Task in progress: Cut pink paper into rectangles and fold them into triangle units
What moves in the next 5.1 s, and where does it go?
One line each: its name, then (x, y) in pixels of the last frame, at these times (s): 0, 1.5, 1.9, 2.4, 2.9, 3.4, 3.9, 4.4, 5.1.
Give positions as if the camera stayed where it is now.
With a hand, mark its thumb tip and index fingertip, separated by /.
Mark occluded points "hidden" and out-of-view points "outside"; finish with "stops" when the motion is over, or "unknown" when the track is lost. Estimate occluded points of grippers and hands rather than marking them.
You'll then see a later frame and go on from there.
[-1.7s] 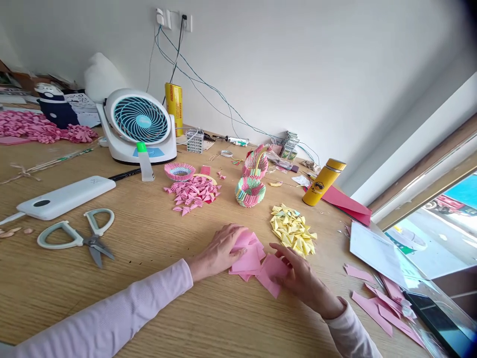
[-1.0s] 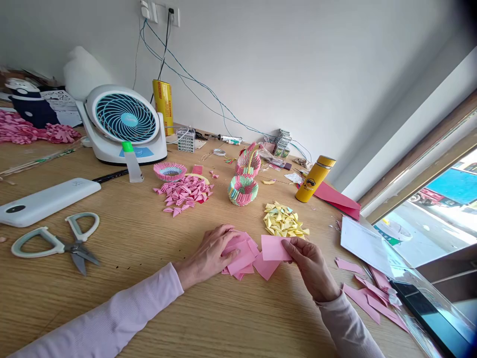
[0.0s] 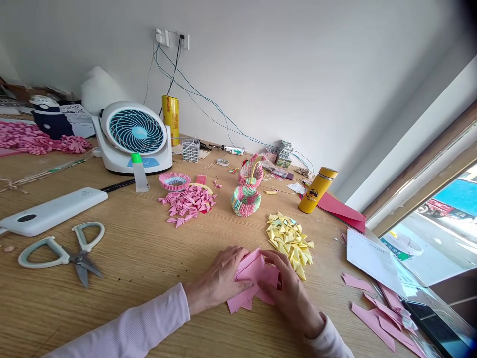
stack of pink paper rectangles: (250, 278) (254, 262) (254, 263) (256, 262) (249, 259) (252, 260) (251, 257) (251, 260) (254, 282)
left hand: (250, 284)/(252, 255) (253, 263)/(247, 243) (256, 270)/(251, 248) (256, 271)/(256, 254) (256, 273)/(251, 251) (251, 269)/(250, 248) (249, 270)/(249, 249) (243, 273)/(250, 253) (247, 274)/(256, 258)
right hand: (262, 279)/(262, 252) (266, 265)/(262, 262) (269, 274)/(270, 240) (265, 271)/(265, 247) (261, 270)/(261, 249) (259, 270)/(261, 247) (265, 269)/(264, 254) (255, 276)/(262, 242) (278, 253)/(269, 250)

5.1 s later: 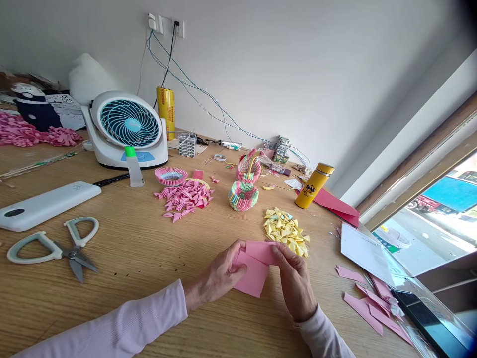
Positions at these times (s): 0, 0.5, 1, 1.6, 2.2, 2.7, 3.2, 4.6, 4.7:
stack of pink paper rectangles: (251, 274) (246, 287) stops
single pink paper piece: (262, 253) (259, 246) (255, 254) (250, 260) (254, 256) (253, 257) (252, 260) (246, 259) (248, 268)
left hand: (244, 268)/(253, 252) (250, 250)/(252, 248) (251, 253)/(254, 249) (253, 252)/(251, 268) (251, 253)/(245, 265) (255, 262)/(250, 272) (257, 264)/(250, 272) (251, 259)/(245, 267) (252, 262)/(244, 271)
right hand: (275, 247)/(266, 244) (269, 241)/(261, 243) (261, 251)/(256, 251) (259, 260)/(258, 267) (260, 260)/(260, 253) (257, 255)/(257, 247) (257, 251)/(258, 256) (255, 244)/(257, 255) (269, 235)/(267, 246)

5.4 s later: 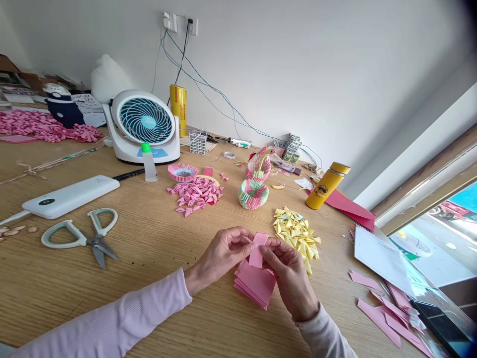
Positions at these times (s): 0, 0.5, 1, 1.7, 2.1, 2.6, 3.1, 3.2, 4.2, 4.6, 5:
single pink paper piece: (258, 250) (257, 257) (256, 257) (258, 249) (258, 249) (257, 250) (257, 251) (256, 251) (258, 256) (253, 249) (251, 239)
left hand: (260, 248)/(258, 247) (258, 250)/(259, 250) (256, 250)/(259, 252) (261, 250)/(259, 249) (261, 253)/(256, 254) (261, 254)/(259, 254) (262, 249)/(255, 254) (259, 244)/(254, 251) (262, 254)/(262, 248) (258, 250)/(250, 245) (255, 238)/(254, 255)
right hand: (263, 247)/(259, 247) (266, 251)/(263, 255) (264, 252)/(262, 259) (263, 252)/(259, 250) (264, 252)/(262, 254) (262, 255)/(260, 258) (263, 250)/(260, 257) (262, 248)/(257, 253) (263, 249)/(259, 240) (261, 254)/(258, 250) (268, 257)/(256, 252)

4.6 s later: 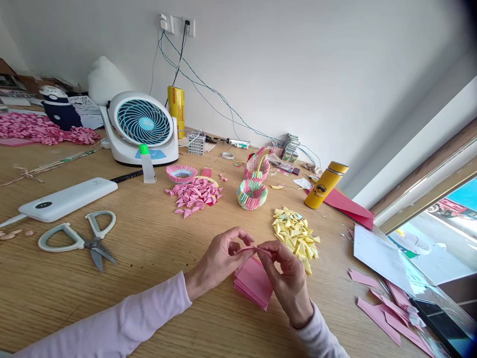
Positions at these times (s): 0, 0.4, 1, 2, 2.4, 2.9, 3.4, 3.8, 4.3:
single pink paper piece: (252, 250) (250, 240) (252, 240) (255, 237) (261, 242) (251, 256) stops
left hand: (257, 251)/(249, 246) (254, 238)/(253, 256) (258, 245)/(253, 265) (259, 251)/(257, 254) (260, 251)/(258, 257) (258, 248)/(257, 260) (258, 249)/(259, 260) (259, 250)/(256, 263) (259, 251)/(258, 257)
right hand: (260, 254)/(257, 251) (268, 257)/(255, 253) (263, 250)/(262, 253) (262, 249)/(264, 264) (265, 249)/(262, 249) (263, 256)/(260, 257) (265, 259)/(258, 260) (261, 252)/(256, 253) (262, 252)/(258, 255)

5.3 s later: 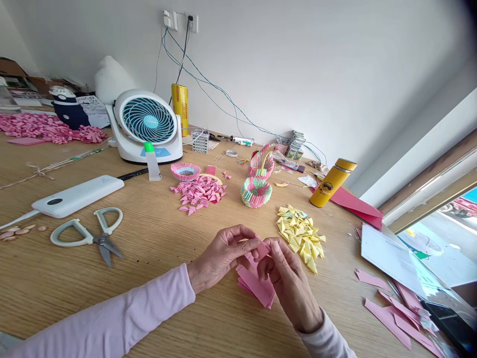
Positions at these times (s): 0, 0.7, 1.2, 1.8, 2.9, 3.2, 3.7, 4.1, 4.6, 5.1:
single pink paper piece: (262, 250) (267, 246) (264, 248) (262, 250) (263, 246) (261, 243) (259, 245) stops
left hand: (260, 243)/(257, 243) (267, 248)/(268, 247) (267, 253)/(265, 251) (266, 255)/(262, 256) (262, 248)/(261, 253) (260, 243)/(259, 249) (260, 242)/(260, 247) (257, 238)/(253, 231) (258, 239)/(254, 237) (257, 239)/(254, 238)
right hand: (268, 247)/(262, 255) (266, 250)/(263, 249) (266, 250)/(263, 256) (264, 252)/(263, 262) (265, 251)/(267, 251) (268, 252)/(265, 243) (265, 252)/(265, 253) (262, 251)/(266, 246) (262, 251)/(267, 244) (272, 249)/(269, 241)

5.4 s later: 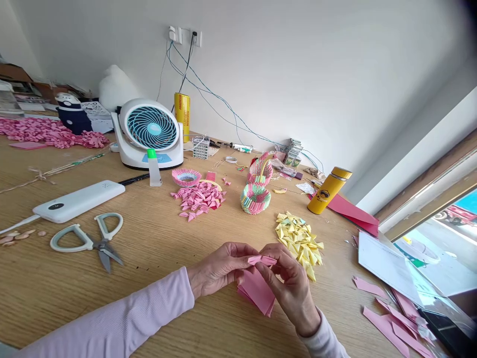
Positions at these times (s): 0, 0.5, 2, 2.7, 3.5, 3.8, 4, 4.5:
single pink paper piece: (261, 261) (262, 251) (258, 261) (257, 260) (250, 248) stops
left hand: (260, 260)/(261, 259) (261, 251)/(264, 254) (262, 262)/(262, 272) (260, 258)/(260, 270) (255, 246)/(257, 251) (256, 243)/(256, 249) (255, 244)/(255, 250) (252, 237)/(253, 247)
right hand: (260, 265)/(257, 260) (261, 257)/(263, 258) (261, 255)/(261, 262) (259, 255)/(258, 260) (256, 243)/(252, 247) (256, 243)/(251, 245) (257, 244)/(250, 245) (258, 248)/(246, 243)

